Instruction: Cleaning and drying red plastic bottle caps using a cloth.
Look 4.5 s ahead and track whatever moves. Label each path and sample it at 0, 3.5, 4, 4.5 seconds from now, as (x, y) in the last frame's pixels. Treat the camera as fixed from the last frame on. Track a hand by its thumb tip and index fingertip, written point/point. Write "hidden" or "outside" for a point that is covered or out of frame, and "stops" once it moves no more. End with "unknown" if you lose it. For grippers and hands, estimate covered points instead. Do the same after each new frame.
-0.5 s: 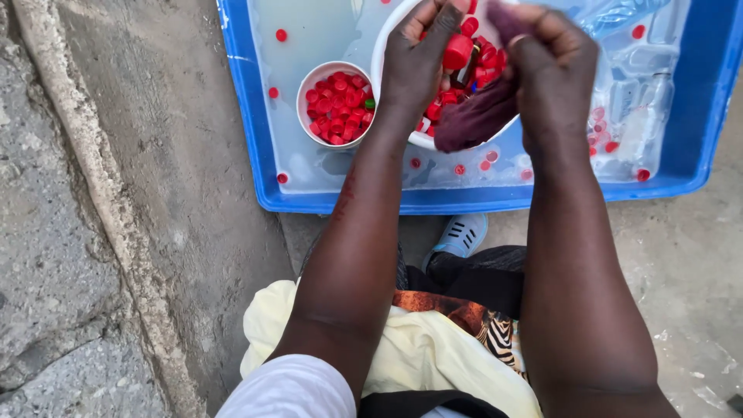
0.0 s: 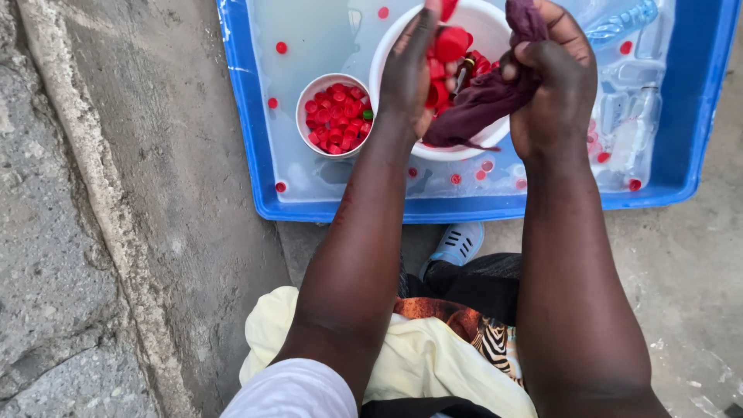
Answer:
handful of red bottle caps: (447, 49) (440, 72) stops
left hand: (430, 7)/(453, 20) (441, 41)/(458, 49) (440, 39)/(453, 36) (432, 27)/(449, 45)

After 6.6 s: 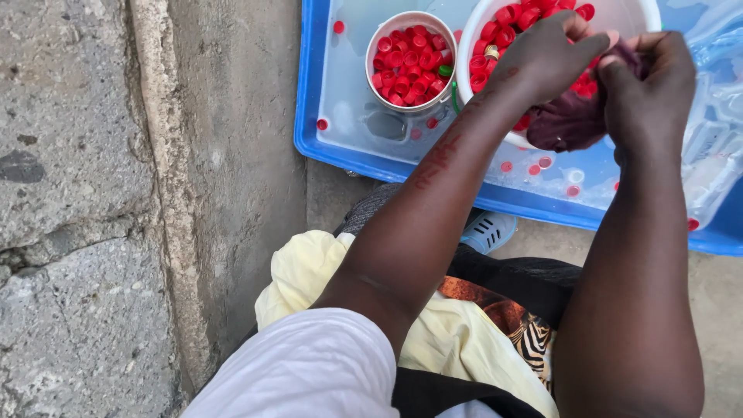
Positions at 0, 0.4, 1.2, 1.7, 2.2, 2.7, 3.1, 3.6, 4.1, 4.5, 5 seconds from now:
maroon cloth: (577, 116) (565, 119) (594, 92) (592, 98) (586, 97) (595, 91) (580, 110) (581, 110) (551, 92) (555, 94) (597, 93)
handful of red bottle caps: (589, 72) (593, 52) (594, 41) (602, 40) (608, 28) (594, 49) (600, 56) (594, 45) outside (571, 1) (602, 44)
left hand: (611, 40)/(588, 58) (622, 32)/(627, 26) (617, 8)/(610, 28) (634, 9)/(633, 13) outside/(628, 9) (634, 2)/(624, 29) (630, 11)/(615, 26) outside/(624, 24) outside outside (642, 6)/outside
right hand: (602, 71)/(611, 58) (617, 53)/(610, 34) (603, 35)/(626, 26) (605, 40)/(635, 32) (615, 28)/(631, 27) (624, 30)/(627, 25) (607, 48)/(615, 25) (621, 45)/(619, 15) (558, 44)/(592, 8) (572, 39)/(607, 17) (628, 30)/outside

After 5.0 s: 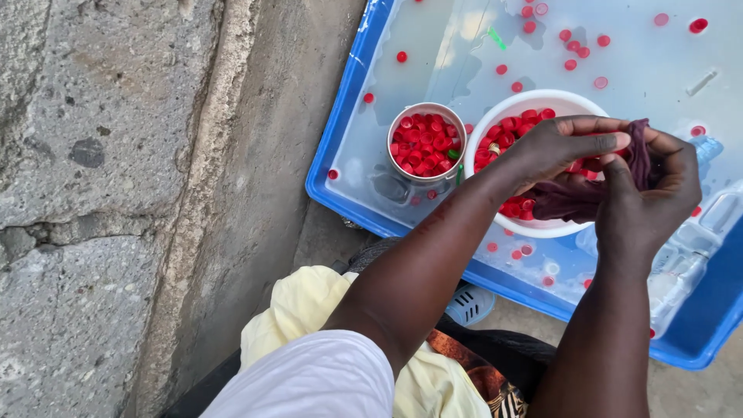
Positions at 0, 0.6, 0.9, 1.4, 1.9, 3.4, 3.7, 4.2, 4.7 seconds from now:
maroon cloth: (586, 195) (586, 202) (590, 200) (561, 203) (567, 197) (591, 198) (571, 192) (582, 199) (574, 208)
handful of red bottle caps: (592, 160) (598, 158) (598, 157) (587, 140) (591, 146) (598, 143) (585, 141) (580, 143) (598, 149)
left hand: (623, 141)/(636, 129) (617, 171)/(633, 139) (611, 159)/(624, 146) (611, 142)/(628, 124) (610, 131)/(620, 131) (617, 120)/(613, 143) (607, 117)/(605, 128) (598, 124)/(600, 123) (622, 148)/(630, 142)
right hand: (612, 155)/(639, 133) (634, 173)/(644, 158) (638, 165)/(657, 161) (608, 152)/(613, 137) (607, 144)/(615, 135) (634, 145)/(650, 156) (589, 154)/(601, 142) (642, 144)/(633, 146) (635, 144)/(626, 150)

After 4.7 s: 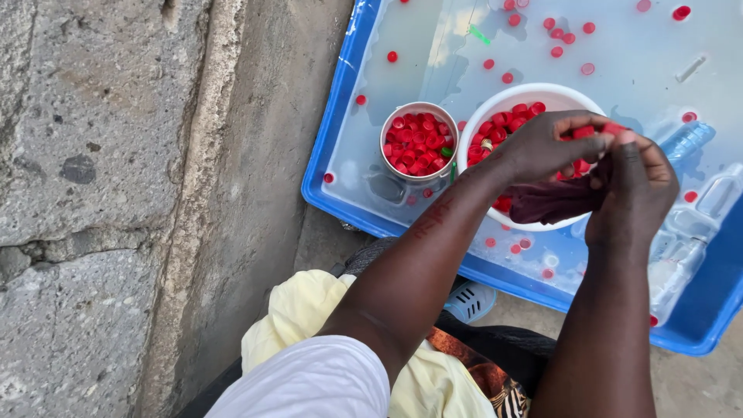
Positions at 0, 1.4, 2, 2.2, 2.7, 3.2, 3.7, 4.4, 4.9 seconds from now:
maroon cloth: (563, 200) (560, 194) (568, 182) (552, 181) (580, 186) (578, 194) (561, 189) (556, 190) (659, 175)
handful of red bottle caps: (583, 139) (579, 148) (581, 136) (571, 135) (586, 123) (594, 146) (583, 129) (580, 138) (560, 115)
left hand: (606, 138)/(615, 131) (605, 122)/(603, 133) (602, 111)/(590, 136) (597, 104)/(581, 135) (595, 108)/(606, 105) (612, 135)/(624, 133) (601, 123)/(618, 112) (602, 113)/(587, 144) (575, 78)/(583, 104)
right hand: (619, 134)/(610, 139) (608, 136)/(606, 144) (601, 144)/(600, 128) (576, 146)/(583, 122) (655, 139)/(632, 148) (622, 142)/(647, 151) (612, 142)/(611, 120) (592, 142)/(602, 134) outside

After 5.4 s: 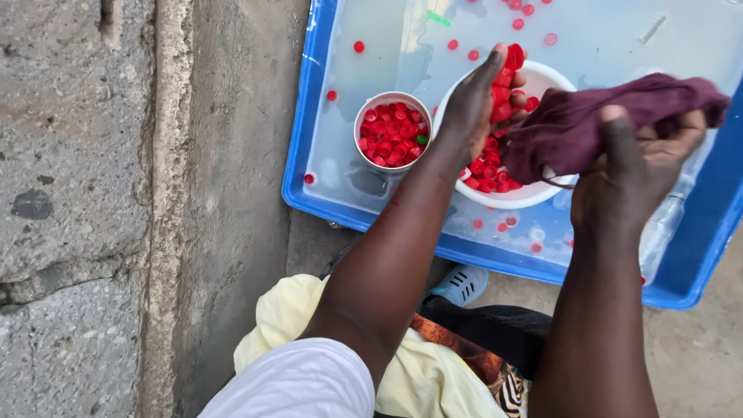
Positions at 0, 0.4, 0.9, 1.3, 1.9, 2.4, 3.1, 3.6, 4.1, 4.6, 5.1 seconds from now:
maroon cloth: (592, 125) (592, 125) (651, 150) (646, 156) (676, 144) (675, 151) (662, 150) (649, 150) (654, 150) (567, 166) (589, 124)
handful of red bottle caps: (505, 91) (554, 110) hidden hidden hidden hidden hidden hidden hidden hidden hidden
handful of red bottle caps: hidden hidden hidden hidden hidden hidden hidden hidden hidden (543, 142) (528, 103)
left hand: (502, 46)/(529, 57) (574, 93)/(572, 104) (406, 94)/(395, 97) (485, 129)/(488, 119) (512, 136)/(511, 122) (501, 155)/(504, 132) (479, 169)/(480, 136) (485, 172)/(484, 137) (492, 144)/(493, 127) (553, 111)/(558, 112) (534, 56)/(560, 37)
right hand: (608, 113)/(677, 99) (616, 127)/(654, 90) (697, 133)/(724, 104) (698, 135)/(724, 106) (725, 119)/(723, 110) (729, 128)/outside (714, 125)/outside (706, 125)/(738, 88) (711, 132)/outside (592, 105)/(613, 114) (609, 116)/(646, 74)

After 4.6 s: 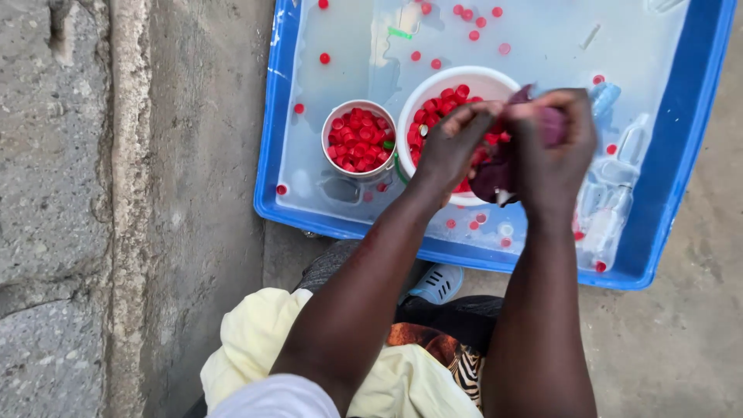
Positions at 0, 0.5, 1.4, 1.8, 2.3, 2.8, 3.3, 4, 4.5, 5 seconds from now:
maroon cloth: (511, 157) (528, 118) (520, 139) (508, 133) (500, 155) (515, 131) (498, 153) stops
handful of red bottle caps: (490, 137) (473, 102) (491, 125) (486, 120) (494, 114) (467, 100) (490, 109) (476, 122) (475, 126) (480, 120)
left hand: (495, 108)/(501, 109) (472, 58)/(495, 41) (509, 90)/(503, 96) (507, 87)/(514, 72) (513, 102)/(523, 72) (476, 63)/(486, 57) (516, 90)/(524, 77) (499, 78)/(503, 101) (495, 75)/(493, 111) (502, 77)/(508, 93)
right hand: (526, 99)/(545, 107) (544, 110)/(570, 71) (521, 103)/(550, 86) (519, 109)/(518, 96) (516, 109)/(520, 104) (532, 104)/(544, 91) (518, 106)/(516, 84) (503, 109)/(510, 96) (495, 114)/(497, 101) (509, 105)/(510, 100)

